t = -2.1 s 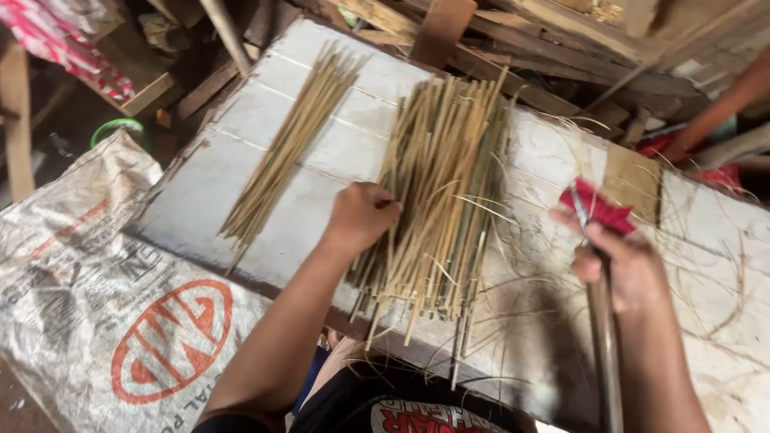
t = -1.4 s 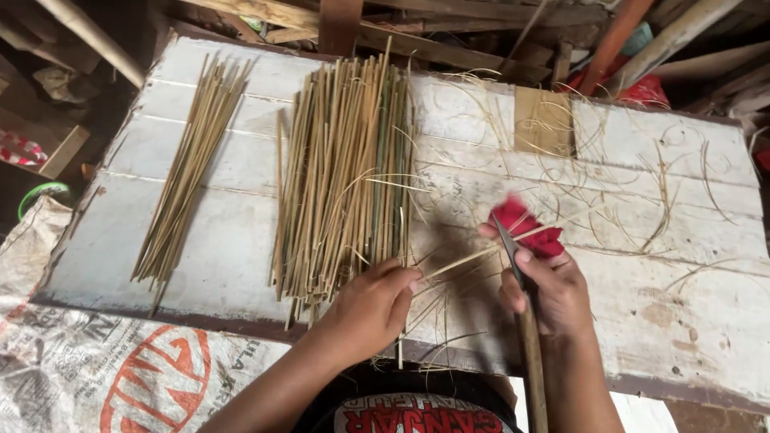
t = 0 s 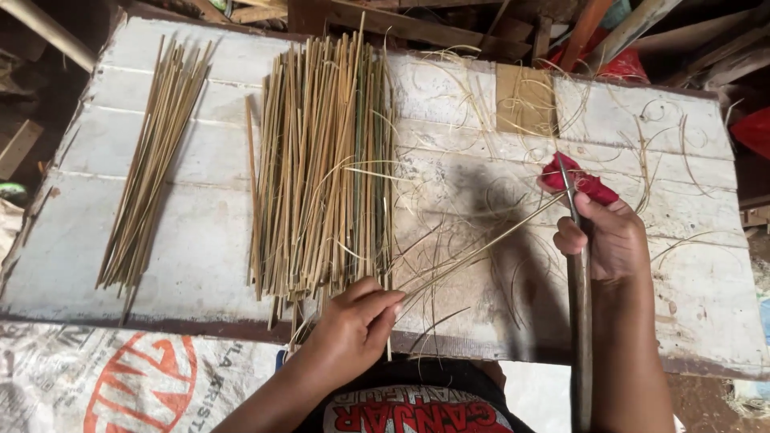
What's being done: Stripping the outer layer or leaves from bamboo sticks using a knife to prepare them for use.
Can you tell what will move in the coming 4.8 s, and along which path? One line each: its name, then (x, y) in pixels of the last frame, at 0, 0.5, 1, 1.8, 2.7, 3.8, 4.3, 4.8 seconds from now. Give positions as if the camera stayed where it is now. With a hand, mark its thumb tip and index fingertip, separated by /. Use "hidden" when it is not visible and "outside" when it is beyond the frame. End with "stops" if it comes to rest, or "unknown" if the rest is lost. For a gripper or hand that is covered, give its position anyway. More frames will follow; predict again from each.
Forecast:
long-handled knife: (580, 289) (606, 290) (573, 296) (457, 342) (595, 291) (588, 274) (512, 325) (561, 305)
thin bamboo stick: (475, 253) (459, 245) (462, 253) (432, 256) (451, 246) (457, 252) (445, 264) (371, 247)
left hand: (392, 306)/(404, 294) (378, 313)/(389, 301) (385, 317)/(392, 310) (398, 296)/(406, 303) (381, 324)/(394, 296) (377, 327)/(395, 322) (372, 328)/(389, 326) (333, 309)/(348, 312)
right hand: (578, 199)/(560, 189) (630, 187)/(603, 179) (558, 197)/(538, 170) (417, 294)/(397, 282) (594, 196)/(579, 173) (593, 178)/(575, 139) (474, 261)/(473, 256) (559, 224)/(540, 207)

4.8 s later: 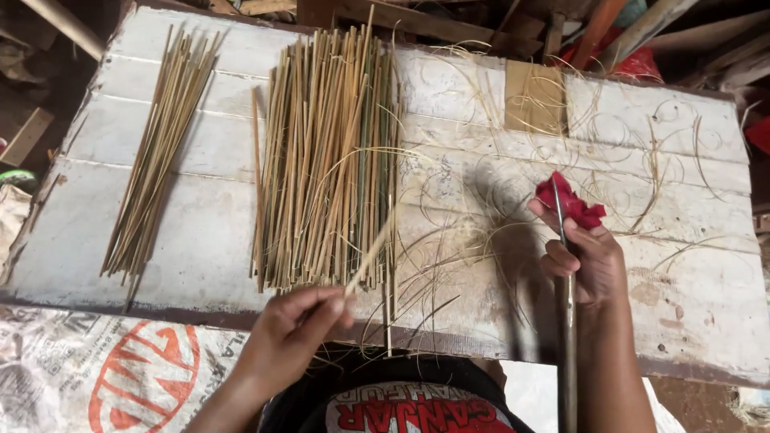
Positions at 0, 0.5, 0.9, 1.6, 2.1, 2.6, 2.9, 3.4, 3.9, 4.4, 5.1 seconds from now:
long-handled knife: (567, 307) (534, 327) (601, 316) (636, 336) (601, 319) (584, 317) (569, 322) (568, 310) (577, 323) (564, 316) (535, 316)
thin bamboo stick: (377, 244) (378, 248) (470, 213) (534, 209) (476, 232) (521, 151) (510, 152) hidden hidden hidden (446, 264)
greenish bamboo stick: hidden hidden hidden (474, 153) (400, 164) stops
left hand: (337, 306)/(352, 309) (450, 254)/(448, 248) (408, 291)/(425, 276) (445, 246)/(442, 248) (431, 258)/(440, 228) (481, 169)/(488, 161) (463, 175)/(468, 175) (450, 195)/(455, 210) (368, 130)/(367, 132) (377, 158)/(394, 187) (399, 303)/(407, 297)
right hand: (567, 225)/(547, 207) (527, 251)/(511, 235) (623, 254)/(611, 224) (673, 275)/(666, 251) (617, 253)/(606, 229) (593, 229)/(586, 224) (553, 242)/(543, 241) (563, 239)/(537, 225) (577, 253)/(559, 246) (566, 252)/(539, 219) (505, 237)/(483, 211)

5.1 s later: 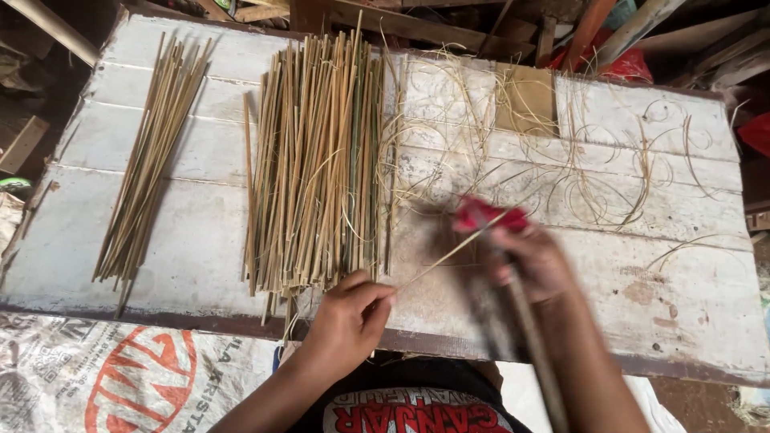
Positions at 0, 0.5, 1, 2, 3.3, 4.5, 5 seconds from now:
long-handled knife: (525, 315) (488, 326) (483, 326) (463, 322) (575, 226) (463, 329) (467, 328)
thin bamboo stick: (436, 262) (438, 245) (435, 246) (423, 238) (432, 232) (429, 240) (387, 281)
left hand: (389, 302)/(397, 295) (378, 295)/(388, 287) (378, 311)/(388, 306) (372, 315)/(382, 297) (373, 307)/(385, 302) (373, 305)/(378, 300) (370, 301)/(379, 278)
right hand: (494, 236)/(474, 209) (450, 257)/(429, 239) (440, 254)/(426, 240) (420, 268)/(406, 244) (571, 113)/(558, 84) (425, 273)/(416, 258) (429, 262)/(414, 230)

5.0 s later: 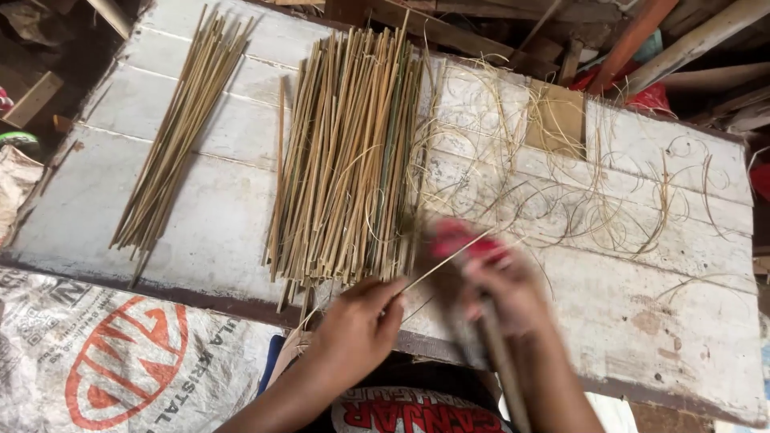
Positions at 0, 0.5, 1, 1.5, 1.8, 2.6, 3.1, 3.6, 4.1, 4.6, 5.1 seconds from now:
long-handled knife: (497, 337) (476, 335) (517, 314) (541, 314) (469, 339) (425, 215) (368, 175) (375, 180) (372, 180) (438, 203) (508, 329)
thin bamboo stick: (415, 281) (354, 317) (338, 317) (339, 312) (352, 304) (300, 221) (183, 134) hidden hidden hidden hidden
thin bamboo stick: (280, 172) (280, 172) (280, 172) (280, 172) (280, 172) (280, 172) (280, 172) (280, 172) (280, 172) (282, 162) (414, 223)
left hand: (396, 299)/(407, 277) (395, 298)/(402, 292) (390, 292)/(396, 292) (394, 288)/(393, 298) (388, 282)/(394, 303) (324, 199)/(326, 183) (185, 156)/(189, 157) (149, 88)/(148, 75) (137, 68)/(148, 71) (288, 156)/(277, 156) (400, 247)/(416, 233)
right hand: (466, 267)/(448, 234) (450, 273)/(432, 242) (503, 251)/(490, 204) (533, 240)/(567, 216) (438, 284)/(426, 271) (371, 114)/(371, 110) (290, 68)/(304, 66) (294, 84)/(292, 77) (294, 88)/(293, 85) (388, 109)/(381, 93) (508, 269)/(491, 215)

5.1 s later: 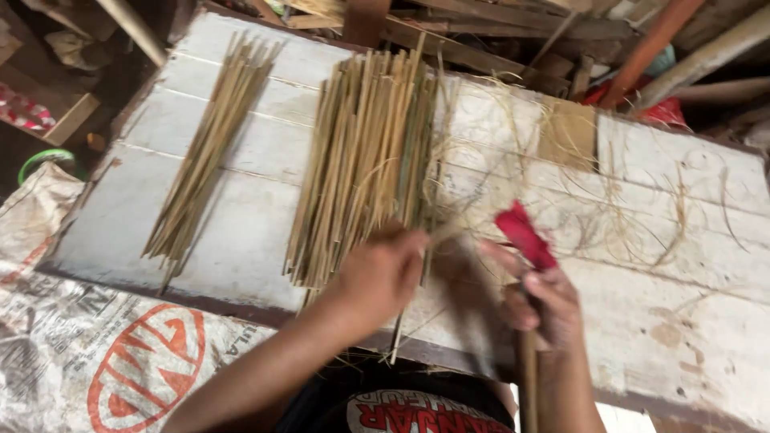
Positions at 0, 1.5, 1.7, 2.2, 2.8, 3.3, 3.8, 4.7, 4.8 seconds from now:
long-handled knife: (527, 343) (616, 332) (490, 358) (540, 343) (490, 350) (559, 327) (607, 312) (472, 348) (477, 346)
thin bamboo stick: (433, 238) (493, 268) (492, 268) (484, 254) (502, 246) (485, 241) (482, 262) (479, 250) (479, 251)
left hand: (419, 261)/(435, 248) (424, 320)/(439, 307) (438, 311)/(447, 314) (422, 315)/(428, 307) (427, 301)/(437, 290) (410, 311)/(424, 300) (404, 321)/(415, 310) (410, 305)/(419, 296) (411, 309)/(417, 305)
right hand: (526, 283)/(508, 230) (625, 245)/(626, 191) (460, 303)/(443, 293) (521, 279)/(541, 247) (456, 299)/(439, 293) (528, 270)/(531, 186) (591, 191)/(572, 184) (436, 301)/(423, 294) (441, 299)/(430, 289)

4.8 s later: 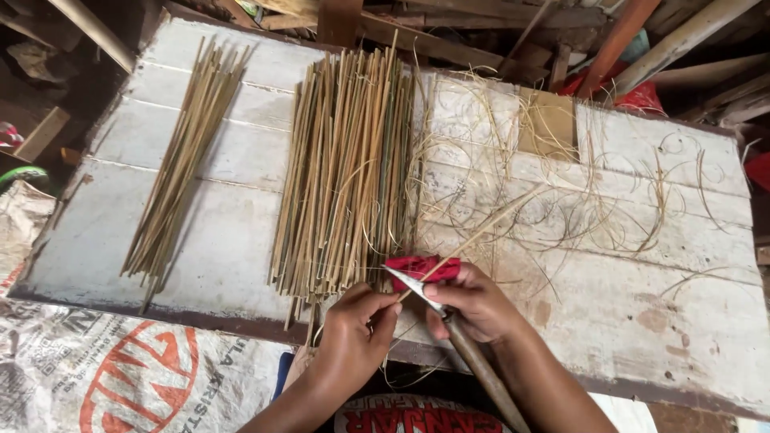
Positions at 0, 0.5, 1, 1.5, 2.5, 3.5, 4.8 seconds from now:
long-handled knife: (463, 343) (459, 344) (464, 343) (454, 347) (461, 341) (463, 346) (567, 296)
left hand: (395, 310)/(402, 305) (389, 301)/(399, 292) (391, 302)/(398, 294) (396, 306)/(405, 301) (390, 310)/(397, 302) (392, 311)/(398, 301) (377, 296)/(379, 296)
right hand: (425, 298)/(414, 288) (420, 299)/(408, 288) (426, 296)/(425, 299) (422, 305)/(405, 286) (427, 295)/(421, 298) (429, 305)/(409, 280) (565, 209)/(545, 182)

